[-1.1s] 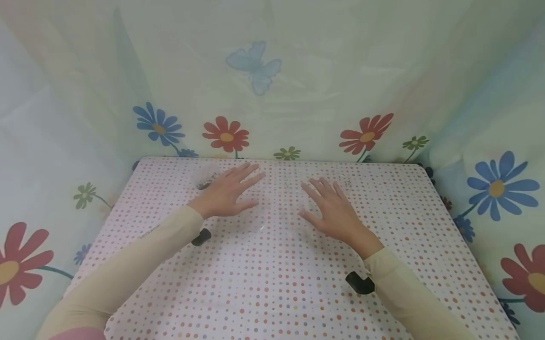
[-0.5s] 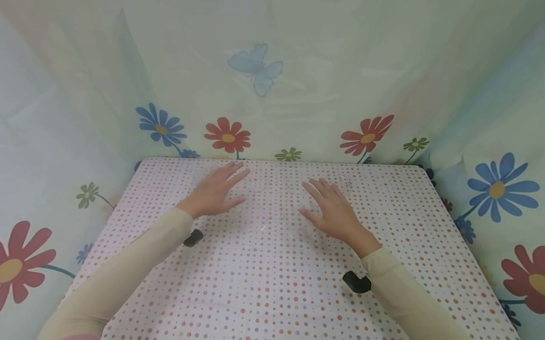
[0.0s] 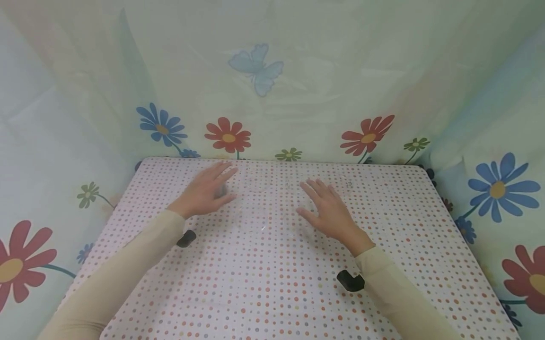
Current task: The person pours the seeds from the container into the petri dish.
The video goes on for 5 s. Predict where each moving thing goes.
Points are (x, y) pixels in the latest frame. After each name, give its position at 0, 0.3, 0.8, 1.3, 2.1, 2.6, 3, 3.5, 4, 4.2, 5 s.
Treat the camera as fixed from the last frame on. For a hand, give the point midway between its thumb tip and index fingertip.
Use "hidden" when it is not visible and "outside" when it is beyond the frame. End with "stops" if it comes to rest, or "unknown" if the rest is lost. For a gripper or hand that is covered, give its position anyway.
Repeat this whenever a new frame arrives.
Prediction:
left hand: (248, 183) (243, 182) (235, 182) (231, 180) unknown
right hand: (311, 197) (310, 196) (306, 196) (303, 196) (299, 194) (296, 194) (293, 194) (287, 194) (285, 190) stops

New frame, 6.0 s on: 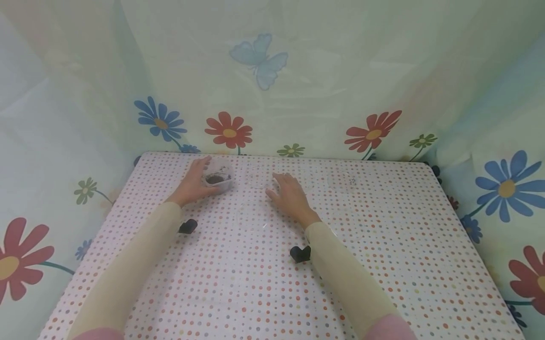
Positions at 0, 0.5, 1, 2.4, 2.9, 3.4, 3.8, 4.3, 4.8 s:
clear plastic seed container: (218, 175) (224, 170) (228, 166) (238, 163) (240, 161) (241, 160) (241, 160) stops
left hand: (228, 172) (235, 168) (239, 163) (248, 159) (249, 158) (248, 158) (250, 159) stops

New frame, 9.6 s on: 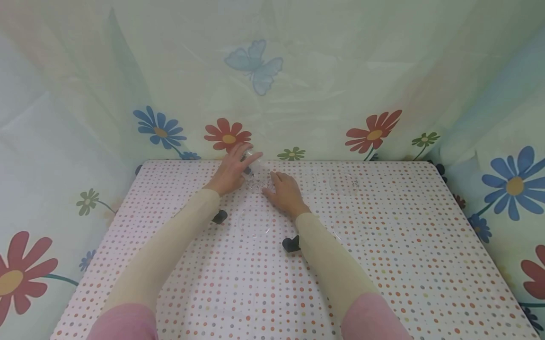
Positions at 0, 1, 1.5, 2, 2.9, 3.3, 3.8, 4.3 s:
clear plastic seed container: (253, 165) (252, 165) (250, 163) (252, 163) (257, 164) (260, 164) (265, 164) (269, 165)
left hand: (264, 163) (261, 162) (259, 160) (261, 161) (266, 160) (269, 161) (273, 161) (275, 161)

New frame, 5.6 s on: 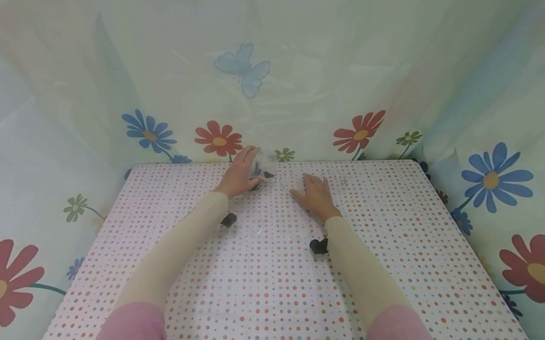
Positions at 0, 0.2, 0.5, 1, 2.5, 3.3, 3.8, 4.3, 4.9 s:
clear plastic seed container: (265, 166) (265, 166) (266, 166) (269, 167) (275, 168) (277, 168) (279, 167) stops
left hand: (272, 164) (272, 163) (274, 164) (276, 164) (284, 165) (287, 165) (290, 165) stops

